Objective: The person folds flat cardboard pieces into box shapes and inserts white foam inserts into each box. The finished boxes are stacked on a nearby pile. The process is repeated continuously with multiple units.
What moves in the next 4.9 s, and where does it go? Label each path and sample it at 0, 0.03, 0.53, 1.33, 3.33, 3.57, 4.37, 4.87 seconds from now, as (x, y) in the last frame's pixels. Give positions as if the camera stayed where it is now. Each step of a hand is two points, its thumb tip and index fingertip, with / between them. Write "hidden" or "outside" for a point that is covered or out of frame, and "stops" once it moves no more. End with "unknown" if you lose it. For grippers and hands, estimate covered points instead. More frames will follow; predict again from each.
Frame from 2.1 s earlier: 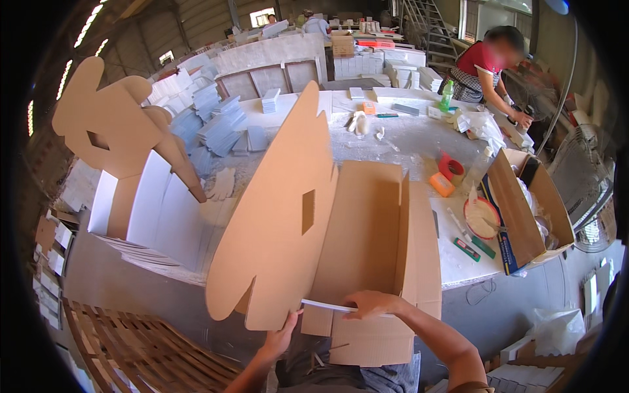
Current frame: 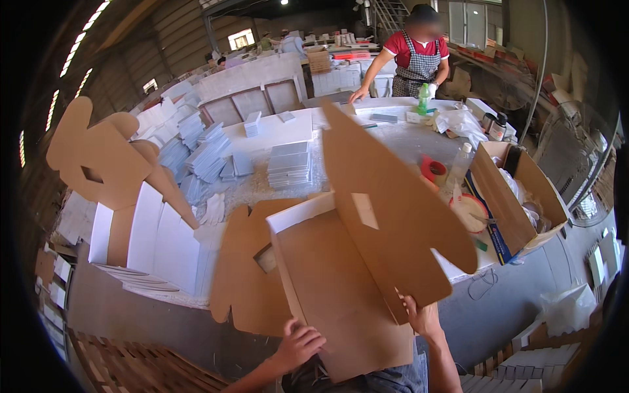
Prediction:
brown and white die-cut cardboard box: (359, 260) (360, 258) (341, 257) (341, 253) (339, 256) (338, 253) (180, 27) (84, 186)
left hand: (323, 350)/(322, 343) (319, 346)/(319, 340) (296, 333)/(300, 327) (276, 337)/(273, 323) (322, 328)/(314, 323) (331, 328)/(324, 322) (165, 163)/(155, 165) (127, 229)/(118, 231)
right hand: (403, 299)/(401, 290) (403, 301)/(401, 295) (378, 320)/(363, 316) (373, 339)/(380, 317) (366, 328)/(370, 308) (372, 322)/(370, 311) (409, 305)/(387, 291) (378, 317)/(368, 313)

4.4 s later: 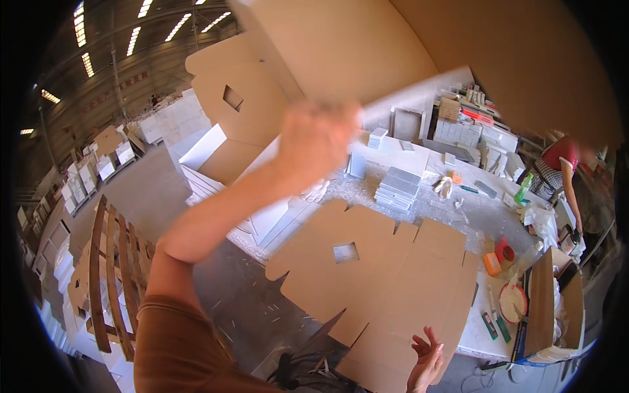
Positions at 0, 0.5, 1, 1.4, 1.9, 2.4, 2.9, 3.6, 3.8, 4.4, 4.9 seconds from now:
brown and white die-cut cardboard box: (403, 44) (221, 102) (237, 133) (237, 127) stops
brown and white die-cut cardboard box: (383, 285) (383, 285) (383, 285) (383, 285) (380, 283) (382, 283) (379, 280) stops
left hand: (352, 134)/(343, 130) (245, 159)/(233, 156) (249, 166)/(237, 170) (246, 163)/(236, 167) (303, 286)/(297, 271) (300, 297)/(291, 279) (275, 270)/(283, 267) (324, 302)/(325, 298) (333, 308)/(333, 304) (338, 309)/(338, 300) (343, 307)/(355, 315)
right hand: (443, 340)/(431, 323) (408, 343)/(400, 337) (395, 333)/(382, 331) (382, 335)/(377, 331) (438, 367)/(456, 362) (437, 360)/(453, 358) (454, 356)/(452, 359) (430, 345)/(432, 351) (419, 343)/(424, 343) (418, 365)/(419, 353) (407, 353)/(408, 347)

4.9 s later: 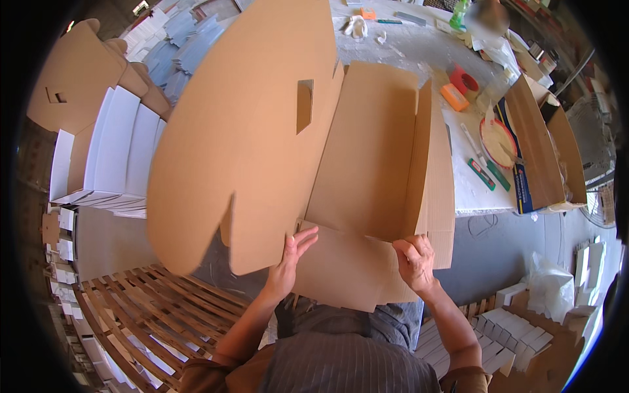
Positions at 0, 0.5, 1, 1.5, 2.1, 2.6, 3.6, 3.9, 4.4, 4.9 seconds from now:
brown and white die-cut cardboard box: (314, 167) (314, 178) (310, 179) (311, 175) (304, 169) (307, 174) (307, 175) (306, 176) (311, 179) (412, 177)
left hand: (286, 237)/(309, 233) (288, 255)/(305, 240) (288, 253)/(305, 239) (284, 241)/(295, 229) (259, 256)/(264, 256) (254, 266)/(260, 252) (264, 258)/(275, 234) (272, 262)/(278, 238) (224, 239)/(224, 229) (332, 271)/(328, 242)
right hand: (399, 248)/(396, 243) (399, 266)/(394, 256) (392, 286)/(392, 254) (386, 281)/(394, 249) (409, 254)/(400, 235) (401, 232)/(416, 213) (354, 260)/(348, 242) (341, 261)/(334, 236) (427, 232)/(427, 205) (353, 259)/(356, 245)

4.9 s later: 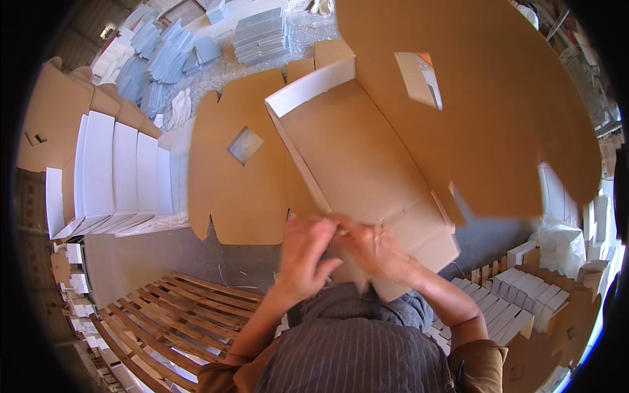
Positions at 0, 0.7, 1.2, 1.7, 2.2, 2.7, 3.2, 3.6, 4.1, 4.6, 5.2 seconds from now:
brown and white die-cut cardboard box: (398, 142) (338, 180) (375, 156) (369, 150) (367, 149) (369, 144) (363, 138) (361, 140) (359, 129) (356, 137) (355, 129)
left hand: (327, 253)/(317, 223) (352, 260)/(351, 245) (300, 225)/(290, 225) (304, 269)/(309, 246) (304, 274)/(306, 247) (294, 267)/(298, 248) (289, 245)/(287, 235) (277, 230)/(270, 215) (296, 209)/(303, 189) (333, 223)/(329, 200) (339, 225)/(337, 214)
right hand: (348, 237)/(350, 222) (439, 218)/(450, 188) (448, 206)/(429, 194) (438, 218)/(411, 198) (424, 213)/(414, 209) (433, 207)/(407, 192) (423, 216)/(412, 206) (413, 239)/(416, 241) (409, 232)/(417, 233) (399, 226)/(405, 217) (412, 214)/(412, 209)

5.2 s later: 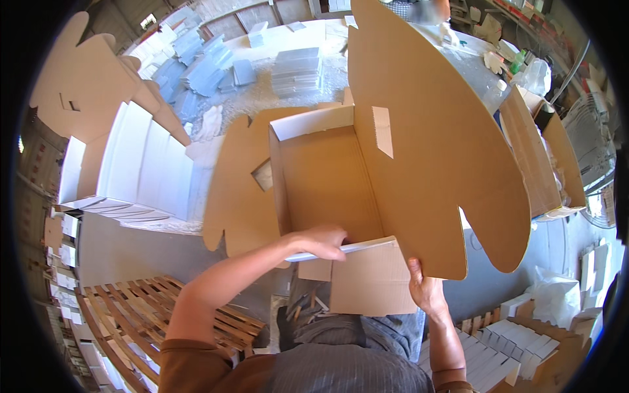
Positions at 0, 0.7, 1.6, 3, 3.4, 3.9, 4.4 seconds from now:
brown and white die-cut cardboard box: (371, 177) outside (82, 129) (102, 125) (90, 120) stops
brown and white die-cut cardboard box: (246, 201) (246, 201) (246, 201) (246, 201) (246, 201) (246, 201) (324, 190)
left hand: (345, 260)/(344, 250) (239, 100)/(215, 104) (103, 147)/(104, 143) (95, 167)/(104, 149) (61, 131)/(64, 119) (366, 196)/(368, 174) (224, 219)/(209, 208)
right hand: (411, 258)/(412, 254) (476, 239)/(455, 205) (391, 251)/(375, 249) (348, 237)/(339, 237) (418, 251)/(415, 244) (429, 253)/(435, 239) (440, 247)/(459, 231)

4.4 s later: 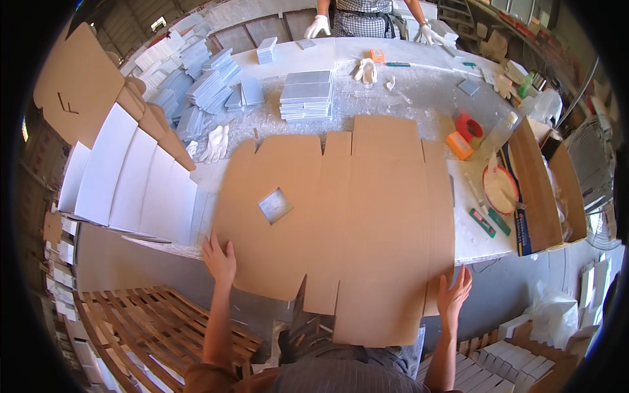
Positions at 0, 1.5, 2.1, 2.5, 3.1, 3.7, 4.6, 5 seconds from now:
brown and white die-cut cardboard box: (334, 224) (332, 233) (319, 228) (322, 231) (317, 238) (320, 233) (321, 231) (319, 218)
left hand: (232, 243)/(216, 231) (256, 277)/(267, 269) (298, 291)/(298, 281) (298, 289)/(306, 280) (303, 298)/(316, 285) (300, 292)/(315, 286) (299, 278)/(312, 275) (291, 280)/(294, 275)
right hand: (444, 281)/(463, 266) (436, 282)/(440, 282) (413, 303)/(405, 284) (396, 300)/(395, 295) (404, 302)/(398, 295) (398, 320)/(396, 292) (392, 322)/(390, 296) (416, 286)/(411, 273)

